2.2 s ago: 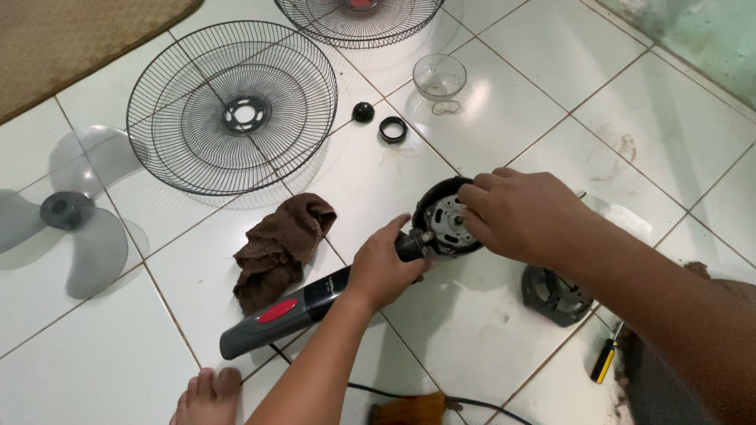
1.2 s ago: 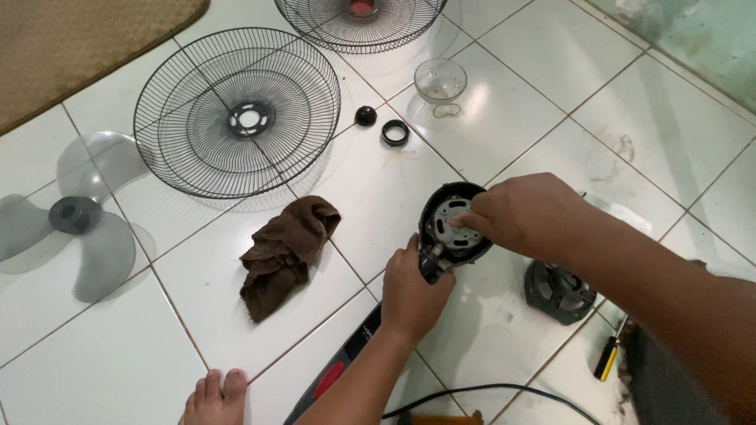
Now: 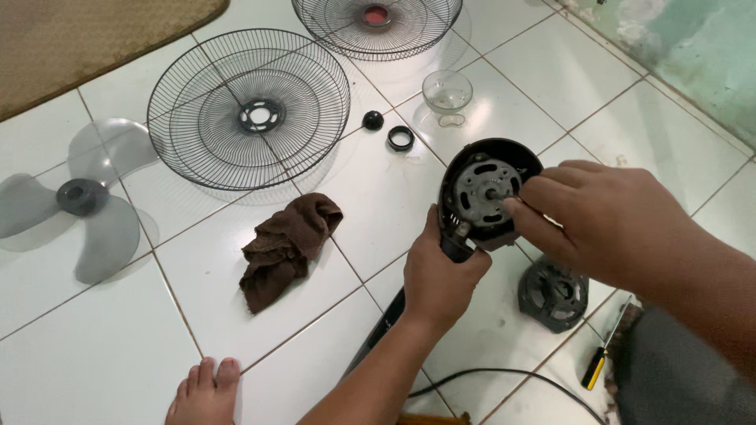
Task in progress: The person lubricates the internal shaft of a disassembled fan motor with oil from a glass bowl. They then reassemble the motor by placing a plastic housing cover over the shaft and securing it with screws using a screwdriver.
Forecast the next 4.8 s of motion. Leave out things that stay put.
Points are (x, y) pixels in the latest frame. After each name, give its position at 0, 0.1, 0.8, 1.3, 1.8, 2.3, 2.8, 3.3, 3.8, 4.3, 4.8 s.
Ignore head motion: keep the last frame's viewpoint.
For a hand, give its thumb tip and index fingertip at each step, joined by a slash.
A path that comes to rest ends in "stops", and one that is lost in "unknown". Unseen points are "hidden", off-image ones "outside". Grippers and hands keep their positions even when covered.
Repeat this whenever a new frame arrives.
black fan motor with neck column: (484, 203) (483, 204) (483, 235) (489, 222) (466, 214) (468, 233) (472, 239) (471, 240) (471, 237) (470, 239) (472, 243)
thin black applicator stick: (534, 210) (527, 195) hidden hidden hidden hidden hidden hidden hidden hidden hidden
left hand: (485, 253)/(457, 219) (486, 258)/(468, 233) (492, 279)/(488, 272) (495, 266)/(489, 257) (462, 261)/(445, 244) (462, 274)/(440, 256) (463, 279)/(441, 257) (463, 281)/(441, 257) (464, 275)/(452, 265) (466, 276)/(454, 271) (464, 281)/(447, 262)
right hand: (511, 218)/(530, 207) (503, 203)/(525, 197) (455, 203)/(469, 190) (449, 196)/(463, 179) (492, 192)/(509, 191) (491, 215)/(516, 218) (500, 223)/(510, 216) (494, 217)/(516, 217) (500, 218)/(488, 198) (484, 209)/(501, 206) (491, 218)/(510, 214)

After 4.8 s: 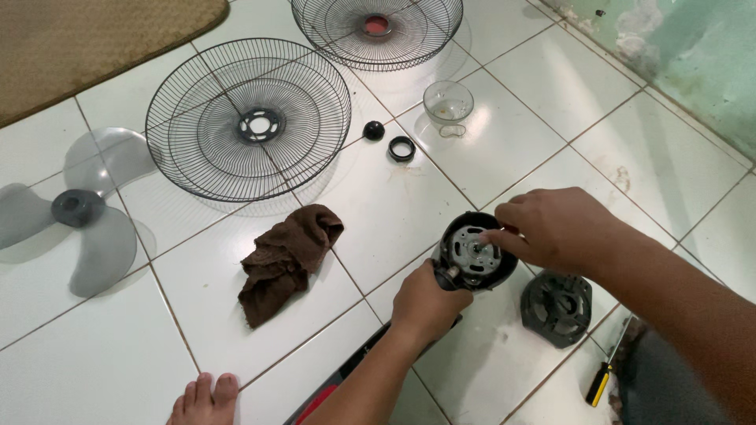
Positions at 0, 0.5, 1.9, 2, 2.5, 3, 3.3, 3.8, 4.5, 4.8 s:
black fan motor with neck column: (472, 257) (475, 258) (477, 266) (477, 268) (480, 273) (461, 326) stops
dark gray plastic motor cover: (556, 307) (556, 307) (556, 307) (556, 307) (556, 307) (556, 307) (556, 307) (574, 301) (644, 305) (615, 258)
thin black applicator stick: hidden hidden (569, 229) (578, 238) (584, 242) stops
left hand: (466, 298)/(448, 278) (462, 299)/(446, 263) (481, 313)/(431, 255) (483, 315)/(430, 255) (486, 319)/(436, 251) (520, 346)/(488, 291) (557, 334)/(534, 313) (560, 311)/(555, 305) (669, 246)/(663, 239) (682, 191)/(674, 186)
right hand: (492, 235)/(511, 231) (491, 238)/(505, 234) (569, 242)/(589, 244) (588, 269)/(598, 259) (606, 341)/(580, 266) (626, 337)/(591, 264) (617, 294)/(597, 261) (612, 280)/(600, 264) (698, 318)/(672, 328) (658, 216)/(629, 229)

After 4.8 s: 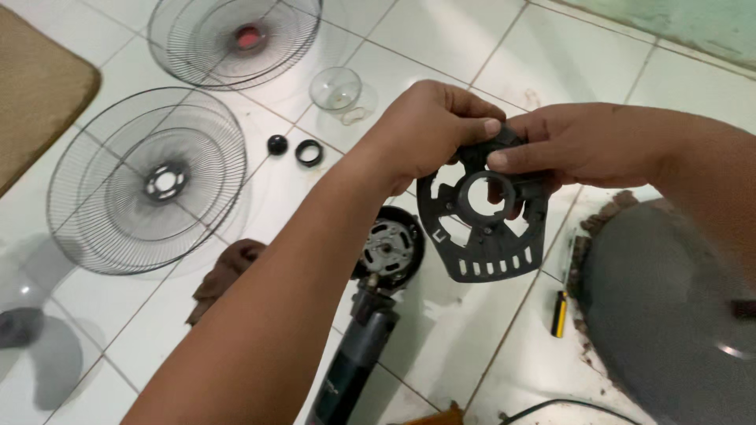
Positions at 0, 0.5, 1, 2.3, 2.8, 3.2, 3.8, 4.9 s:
dark gray plastic motor cover: (484, 203) (386, 228) (395, 253) (385, 250) (383, 252) (383, 254) stops
left hand: (494, 129)/(498, 122) (299, 166)/(331, 183) (337, 259)/(341, 241) (337, 249)/(337, 235) (340, 261)/(344, 253) (340, 268)/(347, 254) (341, 280)/(341, 262) (346, 284)/(347, 267)
right hand: (492, 155)/(486, 172) (392, 182)/(387, 196) (405, 208)/(413, 228) (408, 217)/(410, 215) (412, 216)/(409, 216) (408, 220)/(410, 220) (410, 221)/(410, 220) (413, 229)/(413, 226)

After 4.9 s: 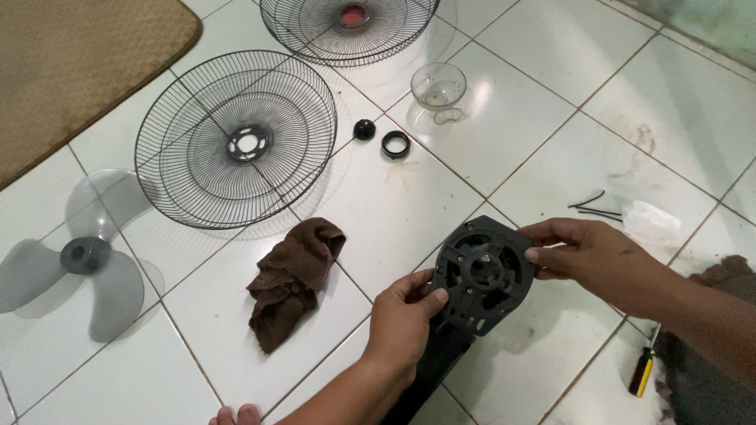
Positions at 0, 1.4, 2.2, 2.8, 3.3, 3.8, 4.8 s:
dark gray plastic motor cover: (483, 273) (477, 251) (478, 267) (477, 269) (479, 269) (479, 269) (493, 274)
left hand: (443, 292)/(441, 273) (430, 261)/(436, 249) (435, 281)/(438, 259) (435, 280)/(438, 261) (436, 282)/(433, 259) (433, 279)/(436, 261) (434, 292)/(435, 267)
right hand: (525, 248)/(519, 244) (520, 257)/(516, 225) (515, 280)/(517, 241) (526, 261)/(519, 248) (533, 245)/(519, 245) (527, 240)/(515, 240) (517, 221)/(509, 222)

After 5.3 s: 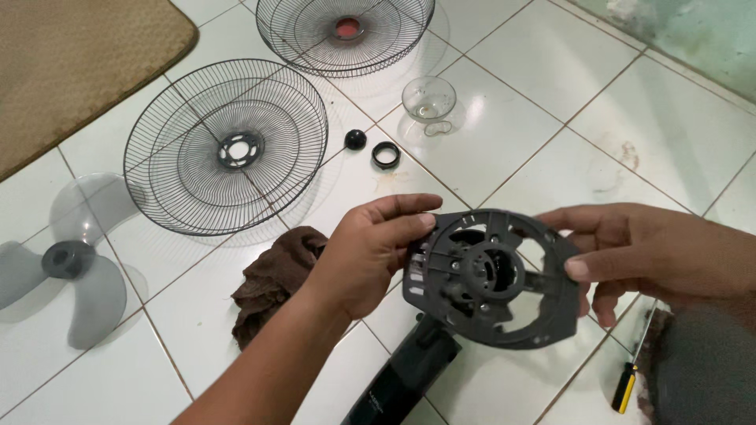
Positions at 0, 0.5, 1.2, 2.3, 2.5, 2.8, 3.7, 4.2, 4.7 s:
black fan motor with neck column: (431, 340) (431, 340) (431, 340) (431, 340) (431, 340) (431, 340) (431, 340) (431, 340) (444, 329)
dark gray plastic motor cover: (491, 275) (506, 266) (491, 273) (621, 233) (642, 230) (643, 222) (511, 265) (480, 268) (472, 273)
left hand: (428, 219)/(441, 205) (498, 174)/(507, 162) (438, 246)/(440, 229) (461, 321)/(442, 255) (455, 322)/(438, 256) (455, 323)/(442, 261) (437, 285)/(433, 255) (470, 332)/(411, 248) (489, 342)/(414, 263)
right hand: (554, 249)/(532, 235) (528, 199)/(520, 227) (542, 261)/(539, 280) (674, 232)/(672, 243) (702, 238)/(698, 247) (682, 238)/(685, 252) (570, 256)/(566, 266) (524, 263)/(523, 285) (514, 269)/(514, 287)

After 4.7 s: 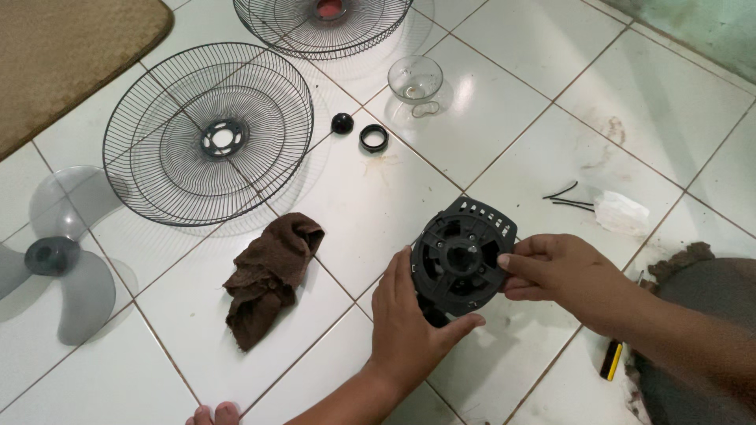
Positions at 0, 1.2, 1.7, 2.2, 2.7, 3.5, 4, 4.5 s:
black fan motor with neck column: (435, 313) (452, 309) (454, 304) (447, 315) (452, 310) (471, 298) (453, 316) (455, 308)
dark gray plastic motor cover: (462, 257) (460, 256) (466, 254) (465, 256) (465, 254) (477, 244) (471, 252) (468, 246)
left hand: (480, 323)/(404, 250) (489, 311)/(411, 229) (484, 306)/(416, 227) (474, 312)/(410, 236) (479, 309)/(416, 236) (500, 297)/(430, 227) (426, 235)/(436, 229) (426, 231)/(435, 218)
right hand: (503, 251)/(504, 270) (502, 229)/(492, 225) (514, 228)/(503, 230) (515, 219)/(507, 226) (513, 219)/(503, 222) (493, 212)/(482, 207) (484, 211)/(469, 214) (471, 204)/(466, 212)

